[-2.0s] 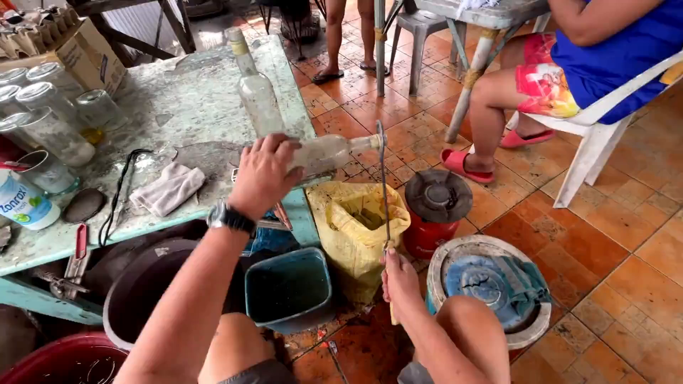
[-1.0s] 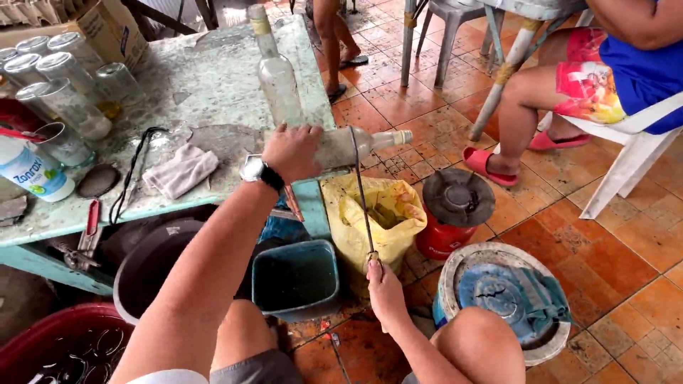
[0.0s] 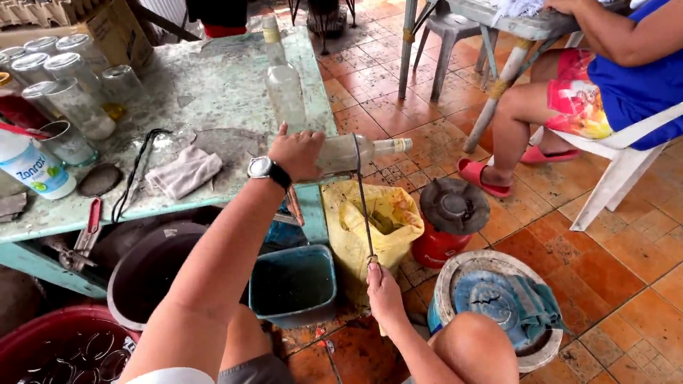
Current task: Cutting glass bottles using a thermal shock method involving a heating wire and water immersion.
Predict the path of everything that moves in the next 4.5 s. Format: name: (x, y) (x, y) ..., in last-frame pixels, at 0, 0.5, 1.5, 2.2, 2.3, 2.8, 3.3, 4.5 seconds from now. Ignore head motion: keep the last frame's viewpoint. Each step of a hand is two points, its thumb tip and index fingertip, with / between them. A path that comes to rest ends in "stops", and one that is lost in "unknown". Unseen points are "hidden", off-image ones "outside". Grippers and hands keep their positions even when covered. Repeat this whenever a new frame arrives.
left hand: (322, 169)/(321, 135) (321, 168)/(319, 145) (307, 168)/(322, 135) (312, 163)/(320, 145) (318, 168)/(318, 144) stops

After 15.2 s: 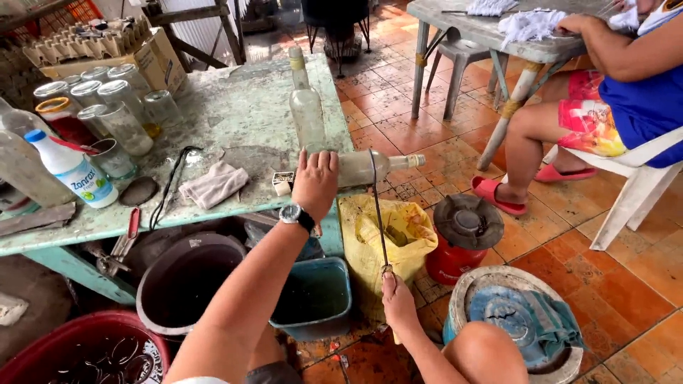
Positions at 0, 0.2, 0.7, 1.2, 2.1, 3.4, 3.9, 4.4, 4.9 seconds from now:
clear glass bottle: (347, 169) (347, 168) (346, 169) (346, 170) (342, 171) (342, 156) (338, 192) (356, 196) (353, 195)
metal loop rod with wooden handle: (382, 231) (382, 230) (382, 230) (382, 232) (382, 233) (396, 265) (388, 270) (416, 285) (422, 266)
left hand: (328, 174)/(335, 154) (334, 179)/(332, 156) (336, 185)/(331, 161) (325, 178)/(334, 156) (335, 191)/(334, 154) (336, 172)/(317, 144) (332, 207)/(312, 178) (349, 209)/(331, 180) (346, 210)/(328, 180)
right hand: (389, 272)/(387, 294) (389, 271)/(387, 294) (389, 273)/(387, 295) (389, 273)/(388, 295) (390, 274)/(389, 297) (398, 279)/(388, 300) (394, 286)/(382, 305) (418, 297)/(408, 313) (424, 291)/(410, 306)

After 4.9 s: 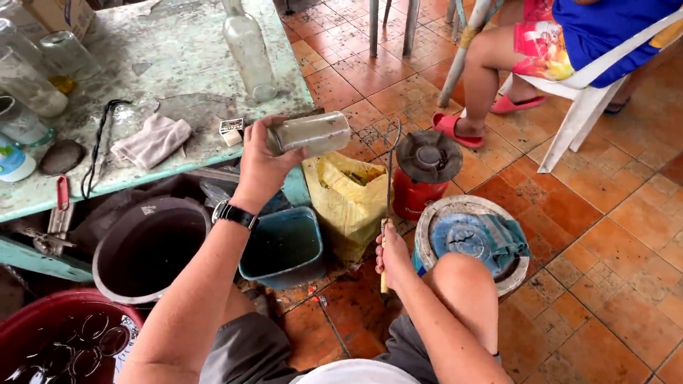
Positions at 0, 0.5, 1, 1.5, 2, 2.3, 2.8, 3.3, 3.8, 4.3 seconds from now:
clear glass bottle: (309, 134) (261, 154) (225, 210) (206, 216) (202, 217) (204, 216) (206, 217) stops
metal loop rod with wooden handle: (387, 203) (483, 126) (460, 206) (450, 197) (448, 198) stops
left hand: (305, 151)/(280, 120) (250, 172)/(222, 147) (203, 230)/(188, 212) (181, 238)/(170, 223) (179, 239)/(166, 224) (181, 238)/(169, 223) (184, 237)/(171, 223) (188, 235)/(174, 221) stops
right hand: (391, 226)/(379, 241) (470, 185)/(473, 186) (466, 240)/(470, 239) (457, 229)/(468, 223) (453, 231)/(467, 226) (449, 232)/(466, 227) (454, 234)/(465, 227) (451, 235)/(463, 227) (449, 235)/(462, 228) (445, 235)/(462, 227)

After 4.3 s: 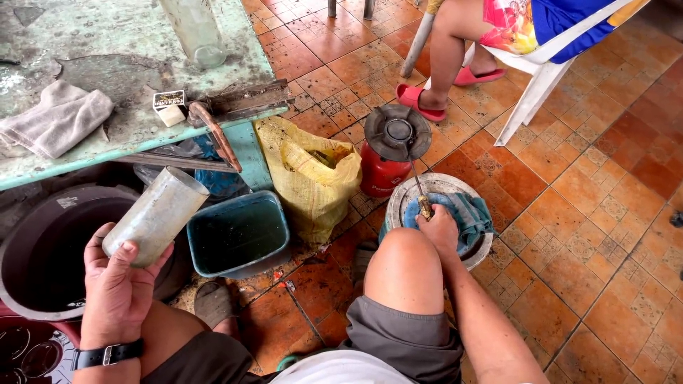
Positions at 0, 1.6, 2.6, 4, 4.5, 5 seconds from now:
clear glass bottle: (156, 217) outside hidden hidden hidden hidden
left hand: (130, 244)/(107, 227) outside outside outside outside outside
right hand: (418, 216)/(434, 207) (384, 224)/(384, 217) (283, 275)/(286, 267) (298, 271)/(301, 264) stops

